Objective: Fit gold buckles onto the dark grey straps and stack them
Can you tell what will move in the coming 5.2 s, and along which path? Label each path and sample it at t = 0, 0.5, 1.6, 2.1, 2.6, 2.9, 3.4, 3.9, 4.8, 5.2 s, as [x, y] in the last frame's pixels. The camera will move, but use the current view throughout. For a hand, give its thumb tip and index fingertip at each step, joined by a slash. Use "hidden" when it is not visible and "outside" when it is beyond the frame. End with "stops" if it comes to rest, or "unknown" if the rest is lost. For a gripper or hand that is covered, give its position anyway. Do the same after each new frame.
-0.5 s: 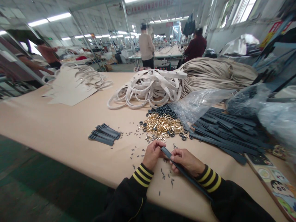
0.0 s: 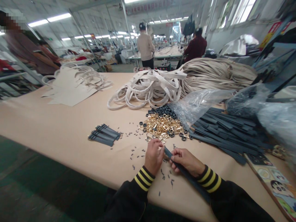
dark grey strap: [186, 174] [172, 155] [189, 158] [175, 146] [173, 144] [173, 143] [181, 139] [178, 142] [178, 149] [175, 149]
left hand: [164, 148]/[165, 149] [169, 158]/[172, 157] [171, 137]/[174, 139] [172, 142]/[169, 144] [173, 143]/[172, 145] [175, 143]/[175, 148] [162, 137]/[163, 139] [160, 140]/[162, 141] [173, 150]/[172, 153] [172, 146]/[172, 147]
right hand: [169, 156]/[172, 158] [173, 159]/[173, 161] [180, 142]/[181, 147] unknown

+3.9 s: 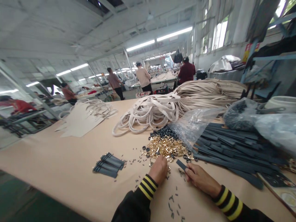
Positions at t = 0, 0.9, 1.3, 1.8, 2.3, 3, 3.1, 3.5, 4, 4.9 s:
dark grey strap: [183, 166] [183, 175] [180, 175] [182, 182] [171, 175] [171, 177] [171, 177] [172, 180] [172, 178] [182, 191]
gold buckle: hidden [178, 178] [176, 173] [170, 174] [176, 176] [177, 180] [177, 181] [177, 181] [178, 180] [179, 187]
left hand: [165, 165]/[167, 166] [178, 176]/[177, 180] [175, 172]/[177, 173] [170, 171]/[170, 172] [178, 175]/[173, 177] [174, 177]/[175, 184] unknown
right hand: [185, 168]/[188, 178] [178, 181]/[178, 189] [181, 173]/[182, 179] [182, 181]/[181, 184] [177, 178]/[178, 178] [180, 182]/[180, 184] [179, 182]/[181, 184] [181, 182]/[182, 183] [179, 182]/[180, 178] [182, 192]/[183, 188]

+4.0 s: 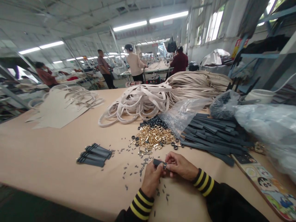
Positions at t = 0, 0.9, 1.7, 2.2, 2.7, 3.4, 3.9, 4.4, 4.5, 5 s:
dark grey strap: [160, 164] [168, 175] [167, 167] [175, 170] [168, 163] [169, 160] [173, 162] [173, 169] [173, 172] [170, 172]
gold buckle: [165, 166] [165, 171] [160, 165] [157, 168] [154, 165] [155, 166] [158, 167] [157, 169] [157, 170] [158, 171]
small dark keeper loop: hidden hidden [175, 148] [174, 147] [169, 155] [162, 163] [164, 165] [168, 169] [168, 170] [168, 172]
left hand: [164, 163]/[164, 165] [167, 174]/[165, 174] [165, 166]/[162, 167] [165, 164]/[164, 169] [163, 162]/[161, 166] [162, 163]/[161, 168] [165, 165]/[165, 169] [166, 166]/[164, 170] [167, 168]/[164, 171] [168, 169]/[165, 172]
right hand: [166, 167]/[167, 164] [167, 176]/[169, 172] [169, 170]/[172, 175] [177, 149]/[175, 148] [172, 157]/[174, 160] [165, 165]/[165, 163] [166, 165]/[164, 168] [177, 170]/[182, 175] [176, 173]/[181, 179] [175, 173]/[178, 181]

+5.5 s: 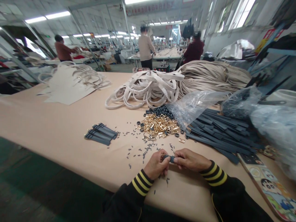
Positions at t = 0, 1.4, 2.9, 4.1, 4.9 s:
dark grey strap: [172, 159] [112, 125] stops
dark grey strap: hidden [194, 137] [181, 168] [181, 168] [179, 164]
left hand: [171, 157]/[168, 160] [103, 116]/[100, 117] [160, 141]/[160, 149] [161, 144]/[161, 150] [159, 143]/[161, 148]
right hand: [173, 160]/[179, 167] [198, 140]/[197, 137] [171, 154]/[171, 157] [169, 155]/[171, 160] [169, 155]/[171, 163]

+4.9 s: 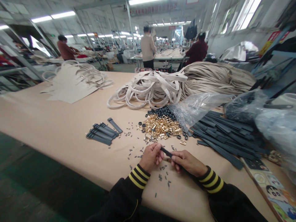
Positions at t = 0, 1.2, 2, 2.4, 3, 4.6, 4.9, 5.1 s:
dark grey strap: [182, 167] [175, 159] [169, 156] [171, 156] [188, 168] [171, 152] [173, 155] [170, 150]
left hand: [161, 145]/[163, 150] [158, 146]/[159, 144] [166, 148]/[165, 154] [171, 156]/[171, 156] [151, 141]/[153, 139] [167, 148]/[164, 151] [173, 154]/[170, 154] [170, 149]/[166, 150]
right hand: [171, 157]/[173, 166] [172, 159]/[173, 163] [171, 159]/[169, 161] [169, 156]/[170, 159] [178, 155]/[178, 155] [174, 156]/[171, 158] [173, 157]/[173, 164] [172, 153]/[170, 158]

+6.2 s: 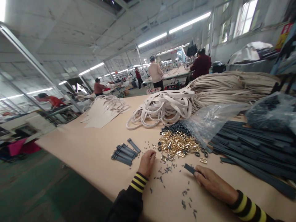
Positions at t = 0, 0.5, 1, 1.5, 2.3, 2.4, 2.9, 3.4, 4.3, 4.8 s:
dark grey strap: [191, 170] [191, 169] [191, 171] [209, 183] [214, 191] [214, 192] [197, 173] [193, 168] [188, 168] [185, 170]
gold buckle: hidden hidden [173, 165] [191, 168] [193, 173] [193, 173] [191, 175] [187, 164] [192, 171] [191, 174]
left hand: [155, 154]/[157, 156] [166, 159]/[168, 160] [173, 165]/[172, 169] [194, 169]/[192, 171] [195, 173]/[196, 176] [194, 173]/[195, 174] [191, 173]/[190, 176] [187, 165]/[187, 164] [192, 169]/[188, 168] [191, 170]/[192, 176]
right hand: [195, 172]/[199, 181] [195, 173]/[199, 181] [195, 173]/[199, 180] [194, 173]/[193, 179] [197, 179]/[196, 183] [197, 178]/[195, 182] [194, 181]/[194, 185] [195, 171]/[195, 173] [193, 172]/[194, 168] [193, 175]/[194, 174]

